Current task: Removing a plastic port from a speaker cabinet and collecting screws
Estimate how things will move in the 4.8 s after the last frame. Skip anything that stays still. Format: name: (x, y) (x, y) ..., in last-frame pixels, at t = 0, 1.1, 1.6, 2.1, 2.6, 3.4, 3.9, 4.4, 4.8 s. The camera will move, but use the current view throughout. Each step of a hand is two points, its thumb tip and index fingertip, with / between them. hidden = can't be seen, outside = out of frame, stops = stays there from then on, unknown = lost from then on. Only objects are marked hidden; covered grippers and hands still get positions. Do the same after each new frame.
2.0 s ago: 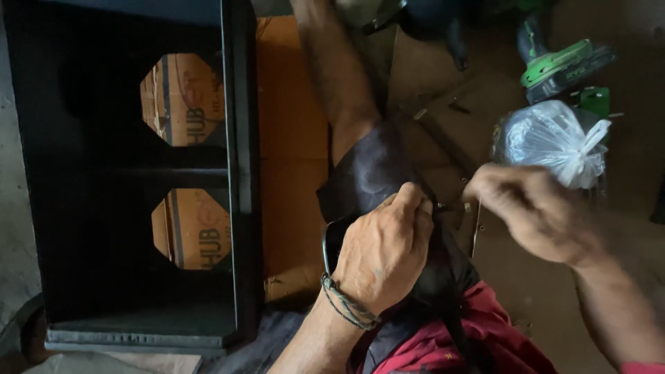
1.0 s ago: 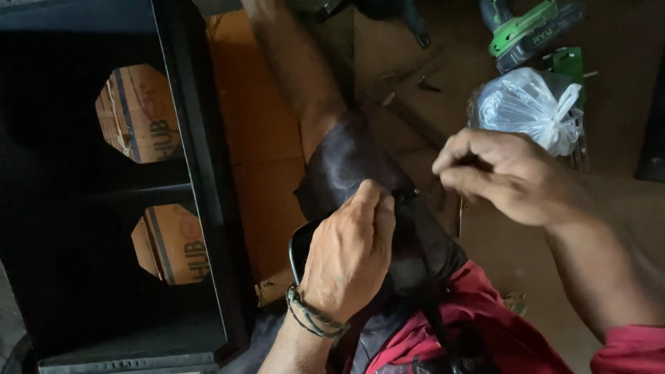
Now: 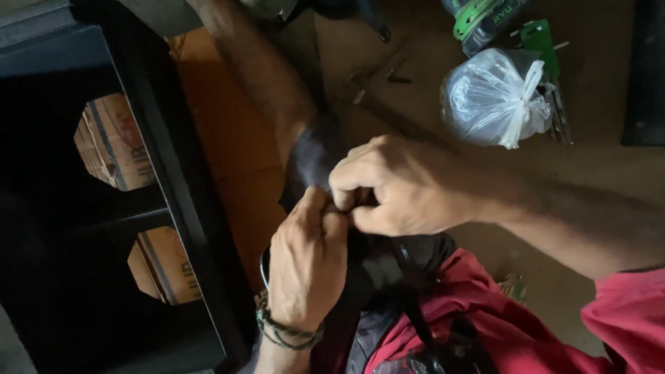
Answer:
black plastic speaker horn port: (348, 275) (362, 271) (351, 294) (355, 274) (359, 282) (348, 273) (359, 174) (344, 241) (354, 259)
left hand: (333, 216)/(337, 216) (365, 245)/(381, 214) (435, 327)/(420, 304) (407, 332)/(411, 301) (366, 223)/(363, 198) (356, 221)/(361, 209) (421, 164)/(421, 168) (383, 202)/(386, 202) (334, 205)/(340, 197)
right hand: (362, 209)/(362, 211) (440, 179)/(433, 176) (370, 191)/(386, 186) (386, 217)/(388, 209) (386, 206)/(390, 196) (403, 189)/(391, 181) unknown

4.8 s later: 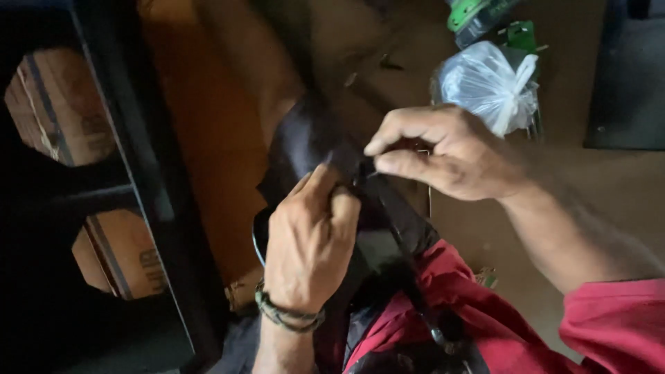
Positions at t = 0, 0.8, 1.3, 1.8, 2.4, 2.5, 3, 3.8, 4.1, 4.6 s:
black plastic speaker horn port: (353, 255) (393, 250) (351, 254) (343, 259) (348, 236) (355, 238) (350, 231) (345, 223) stops
left hand: (338, 198)/(344, 190) (367, 200)/(373, 187) (340, 197)/(345, 187) (408, 300)/(384, 263) (350, 213)/(334, 165) (348, 202)/(353, 157) (348, 179)/(347, 159) (346, 171)/(345, 165) (347, 170)/(346, 165) (345, 163)/(342, 168)
right hand: (380, 172)/(375, 162) (383, 204)/(379, 182) (461, 164)/(464, 153) (373, 163)/(380, 161) (373, 180)/(372, 165) (374, 178)/(374, 165) (381, 171)/(373, 153) (433, 130)/(389, 150) (423, 131)/(384, 143) (440, 135)/(396, 155)

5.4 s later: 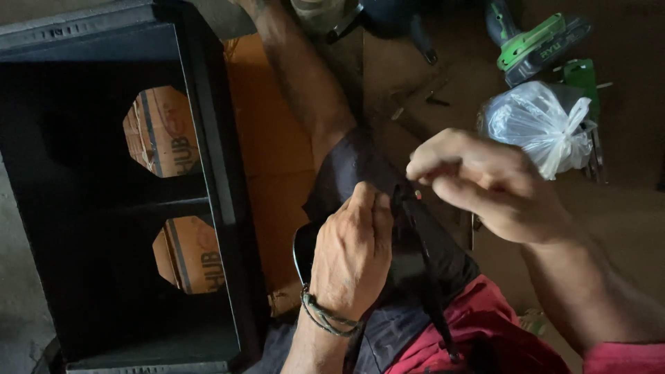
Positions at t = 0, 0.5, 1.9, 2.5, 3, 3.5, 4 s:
black plastic speaker horn port: (387, 262) (386, 262) (400, 257) (404, 257) (396, 258) stops
black bolt: hidden hidden (469, 179) (429, 188) (426, 189) stops
left hand: (384, 205)/(377, 214) (380, 202)/(374, 214) (386, 206)/(396, 185) (405, 210)/(407, 191) (403, 209)/(399, 196) (399, 213)/(404, 201) (404, 211)/(405, 201)
right hand: (435, 192)/(419, 178) (425, 195)/(409, 179) (475, 185)/(477, 173) (436, 207)/(446, 189) (434, 197)/(443, 192) (437, 193)/(440, 182) (493, 200)/(441, 181)

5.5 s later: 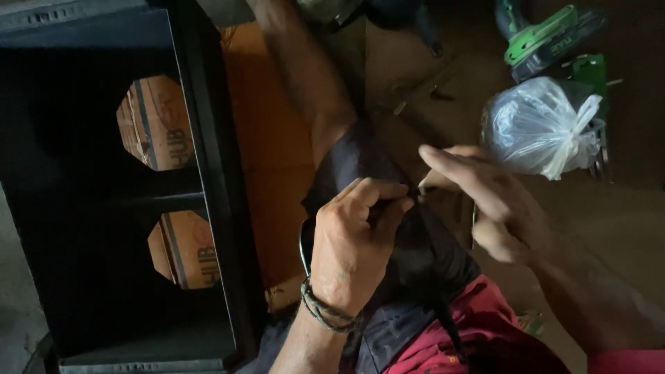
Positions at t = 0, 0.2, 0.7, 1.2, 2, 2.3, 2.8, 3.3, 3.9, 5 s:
black plastic speaker horn port: (391, 258) (392, 258) (392, 250) (395, 253) (395, 254) (395, 254) (395, 255) (380, 256) (379, 257) (372, 261)
left hand: (406, 206)/(403, 196) (406, 208)/(404, 196) (407, 204)/(399, 185) (397, 213)/(406, 192) (404, 211)/(401, 191) (406, 211)/(403, 191) (405, 214)/(402, 191) (407, 248)/(392, 221) (394, 247)/(386, 255) (392, 253)/(395, 223)
right hand: (491, 230)/(437, 156) (481, 229)/(434, 158) (471, 171)/(464, 147) (431, 196)/(429, 182) (428, 194)/(429, 186) (429, 199)/(427, 183) (433, 194)/(431, 185) (464, 178)/(457, 169) (489, 206)/(478, 194) (443, 184)/(439, 173)

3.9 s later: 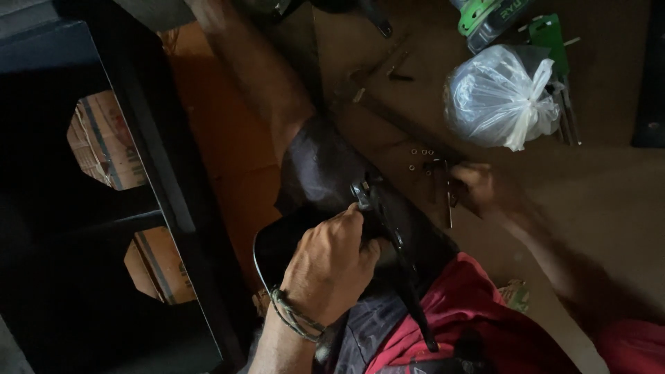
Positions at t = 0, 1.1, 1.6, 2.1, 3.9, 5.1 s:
black plastic speaker horn port: (348, 255) (342, 260) (338, 254) (328, 247) (357, 246) (349, 243)
left hand: (363, 242)/(355, 252) (361, 248)/(361, 218) (368, 261)/(365, 244) (373, 262)/(366, 254) (372, 232)/(358, 212) (366, 231)/(352, 209)
right hand: (463, 186)/(451, 176) (415, 170)/(410, 159) (439, 152)/(430, 143) (438, 140)/(428, 129) (577, 97)/(575, 83) (532, 87)/(534, 71)

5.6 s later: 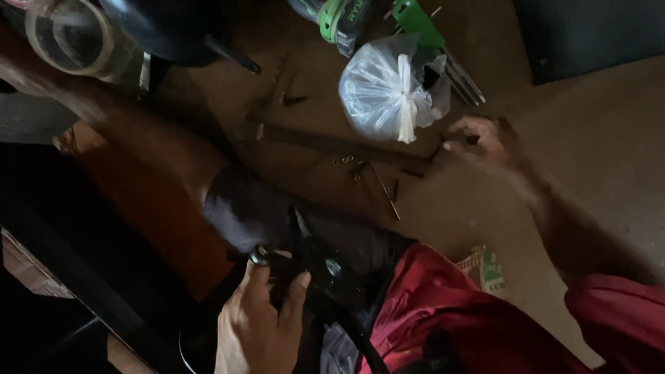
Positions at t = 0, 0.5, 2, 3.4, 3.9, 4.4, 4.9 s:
black bolt: hidden hidden (454, 69) (478, 146) stops
right hand: (450, 147)/(454, 136) (438, 91)/(438, 84) (438, 83)/(454, 88) (445, 89)/(444, 85) (449, 87)/(441, 78) (432, 82)/(441, 78) (437, 88)/(450, 83)

